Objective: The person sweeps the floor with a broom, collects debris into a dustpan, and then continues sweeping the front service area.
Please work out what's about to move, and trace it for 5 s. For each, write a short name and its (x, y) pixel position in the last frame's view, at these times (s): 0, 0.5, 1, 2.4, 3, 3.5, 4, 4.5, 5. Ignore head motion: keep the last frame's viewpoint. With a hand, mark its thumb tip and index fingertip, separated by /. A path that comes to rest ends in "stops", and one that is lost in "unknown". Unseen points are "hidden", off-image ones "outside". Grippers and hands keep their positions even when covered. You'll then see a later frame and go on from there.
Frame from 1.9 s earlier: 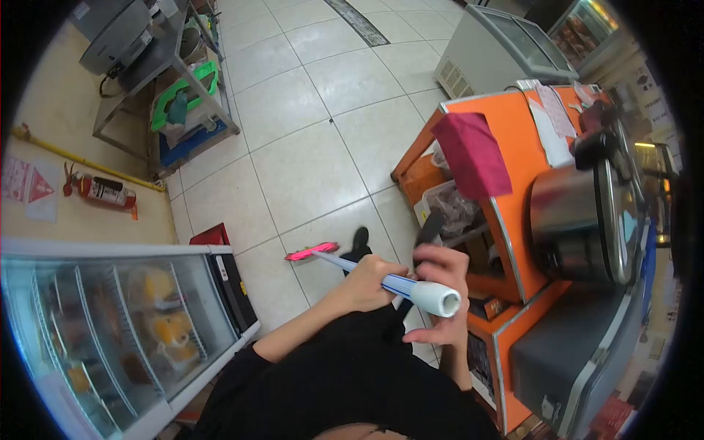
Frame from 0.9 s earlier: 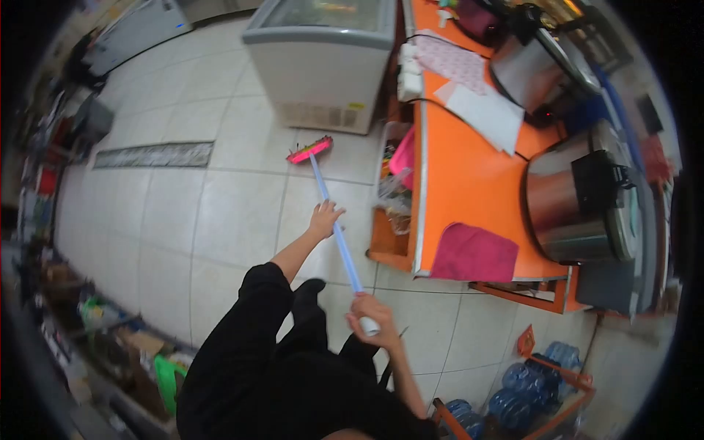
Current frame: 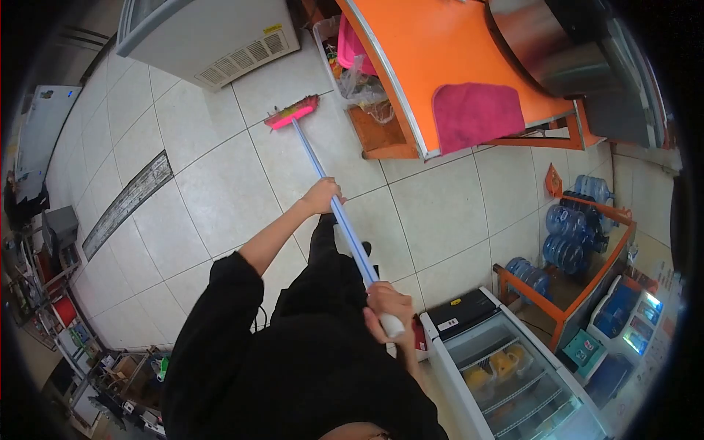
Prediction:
pink broom with blue handle: (327, 185) (432, 318) (337, 290) (532, 318) (500, 262) (558, 240) (588, 217) (578, 239) (597, 253)
left hand: (349, 203)/(341, 203) (444, 313)/(429, 314) (350, 276)/(344, 274) (529, 304)/(523, 308) (495, 251)/(488, 255) (548, 247)/(547, 245) (574, 219)/(573, 218) (559, 236)/(558, 236) (589, 247)/(588, 247)
right hand: (377, 316)/(385, 319) outside/(482, 439) (398, 373)/(403, 372) (569, 392)/(572, 389) (567, 313)/(570, 314) (616, 313)/(617, 311) (627, 261)/(629, 261) (620, 256)/(618, 256) (633, 298)/(634, 295)

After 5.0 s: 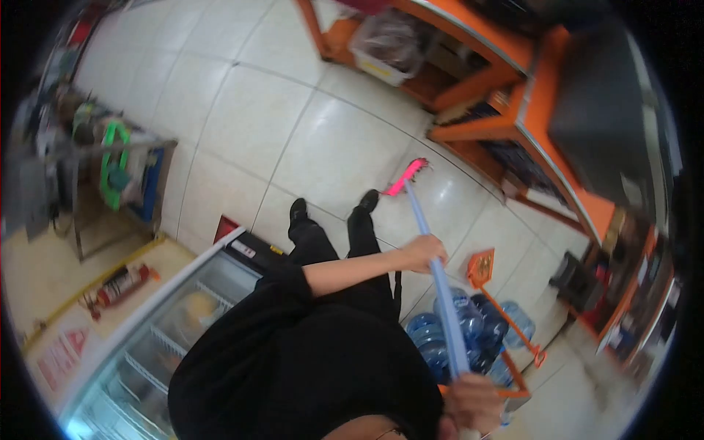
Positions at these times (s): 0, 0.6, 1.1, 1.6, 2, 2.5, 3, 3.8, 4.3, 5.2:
pink broom with blue handle: (427, 234) (155, 205) (121, 203) (127, 183) (115, 185) (144, 151) (121, 216) (152, 251) (143, 251) (143, 222)
left hand: (436, 264)/(432, 262) (192, 201)/(188, 203) (167, 190)/(171, 201) (160, 172)/(160, 176) (163, 177)/(168, 187) (183, 146)/(178, 153) (74, 147)/(77, 135) (181, 258)/(185, 236) unknown
right hand: (437, 419)/(448, 417) (167, 235)/(170, 236) (65, 260)/(64, 258) (115, 209)/(115, 208) (56, 249)/(56, 250) (127, 183)/(128, 185) (114, 265)/(122, 280) (160, 271)/(180, 286) (156, 295)/(177, 306) (133, 258)/(134, 256)

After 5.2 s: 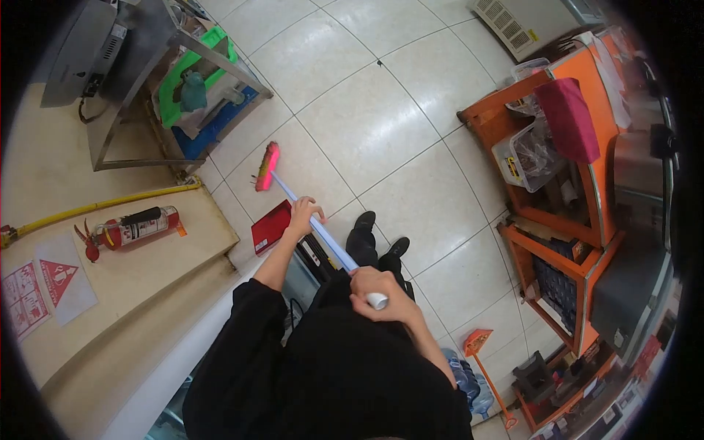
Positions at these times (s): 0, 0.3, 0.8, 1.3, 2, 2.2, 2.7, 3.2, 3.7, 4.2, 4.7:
pink broom with blue handle: (308, 214) (399, 255) (399, 287) (479, 352) (473, 370) (471, 368) (486, 377) (501, 375) (520, 378) stops
left hand: (328, 214)/(323, 213) (422, 266)/(409, 266) (400, 270)/(391, 267) (484, 348)/(474, 346) (475, 366)/(464, 363) (474, 358)/(464, 357) (485, 358)/(479, 357) (496, 361)/(490, 360) (522, 369)/(517, 368) (518, 376)/(513, 375) (517, 372)/(508, 369)
right hand: (362, 300)/(370, 299) (460, 388)/(471, 388) (449, 361)/(455, 364) outside/(520, 437) outside (512, 436)/(512, 432) (520, 416)/(521, 417) (520, 421)/(521, 422) (538, 434)/(539, 434) outside (530, 435)/(532, 435)

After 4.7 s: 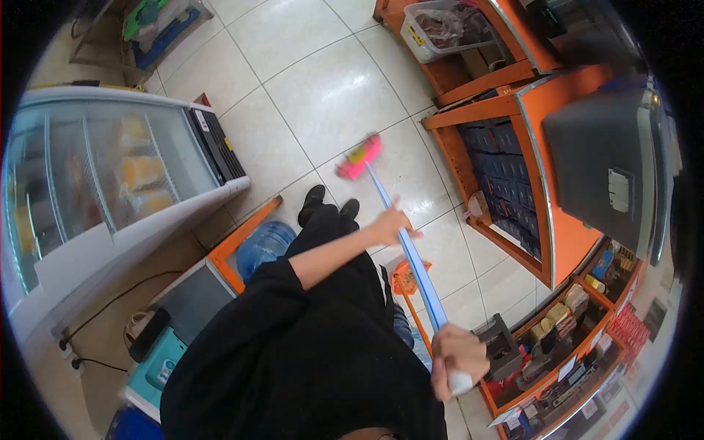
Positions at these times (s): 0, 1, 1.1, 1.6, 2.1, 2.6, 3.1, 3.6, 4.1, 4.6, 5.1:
pink broom with blue handle: (395, 216) (307, 37) (292, 21) (235, 33) outside (352, 43) (412, 61) (500, 218) (466, 153) (511, 270) (452, 245)
left hand: (417, 236)/(401, 233) (344, 104)/(333, 110) (331, 89)/(320, 95) (264, 68)/(260, 71) (309, 41)/(296, 48) (371, 110)/(357, 107) (402, 105)/(398, 101) (468, 252)/(455, 239) (439, 174)/(430, 168) (477, 295)/(468, 284) (435, 255)/(433, 249)
right hand: (438, 359)/(449, 367) outside outside (230, 20)/(237, 19) outside (287, 6)/(296, 8) (430, 148)/(433, 154) (546, 327)/(544, 340) (500, 262)/(502, 275) (535, 353)/(535, 365) (476, 362)/(476, 365)

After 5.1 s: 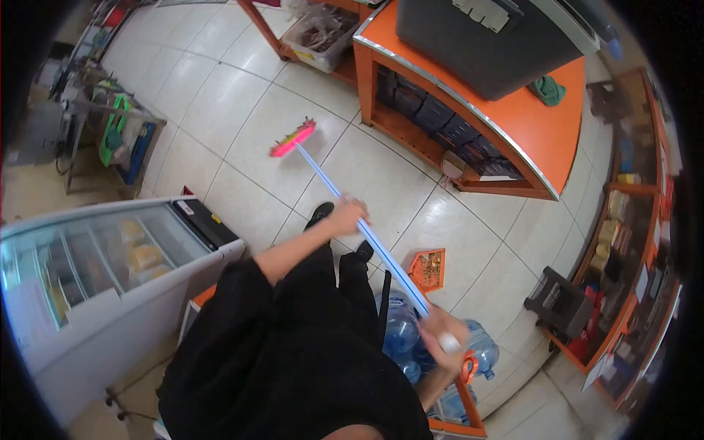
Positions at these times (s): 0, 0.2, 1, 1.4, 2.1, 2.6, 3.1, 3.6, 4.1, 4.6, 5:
pink broom with blue handle: (345, 203) (348, 229) (275, 226) (291, 259) (236, 249) (255, 243) (335, 258) (371, 302) (377, 322) (407, 325) (392, 328)
left hand: (367, 226)/(364, 222) (366, 242)/(357, 238) (313, 234)/(305, 232) (349, 269)/(340, 269) (281, 245)/(278, 247) (302, 258)/(299, 257) (374, 272)/(372, 268) (396, 304)/(395, 303) (395, 306)/(390, 308) (431, 318)/(428, 319) (407, 309)/(399, 313)
right hand: (427, 327)/(430, 331) (402, 312)/(411, 320) (313, 337)/(321, 339) (265, 371)/(284, 382) (253, 308)/(259, 314) (274, 391)/(289, 396) (337, 374)/(350, 383) (464, 420)/(471, 416) (441, 394)/(454, 395) outside/(501, 437) (437, 422)/(451, 423)

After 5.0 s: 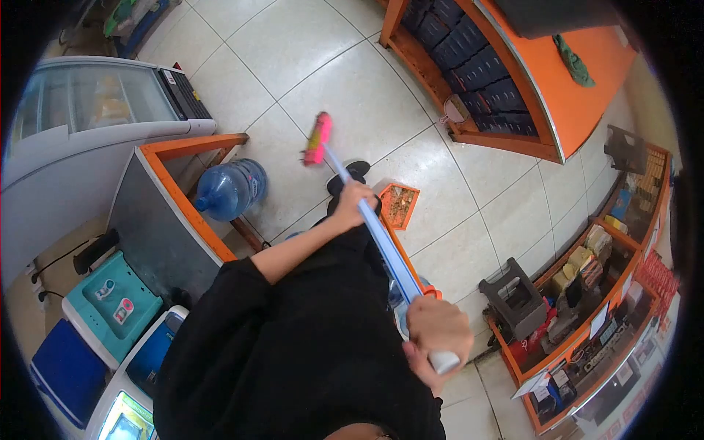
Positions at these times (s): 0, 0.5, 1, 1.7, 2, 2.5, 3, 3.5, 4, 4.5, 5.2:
pink broom with blue handle: (355, 192) (477, 219) (428, 177) (558, 220) (531, 181) (584, 253) (635, 245) (676, 206) hidden hidden hidden
left hand: (374, 201)/(363, 202) (472, 255)/(470, 252) (407, 187)/(409, 186) (508, 258)/(510, 255) (480, 205)/(482, 199) (532, 265)/(535, 265) (602, 255)/(605, 255) (658, 211)/(662, 210) unknown
right hand: (401, 342)/(423, 349) outside (488, 310)/(493, 317) (600, 386)/(591, 397) (596, 297)/(589, 309) (631, 314)/(628, 324) (660, 307)/(654, 310) unknown

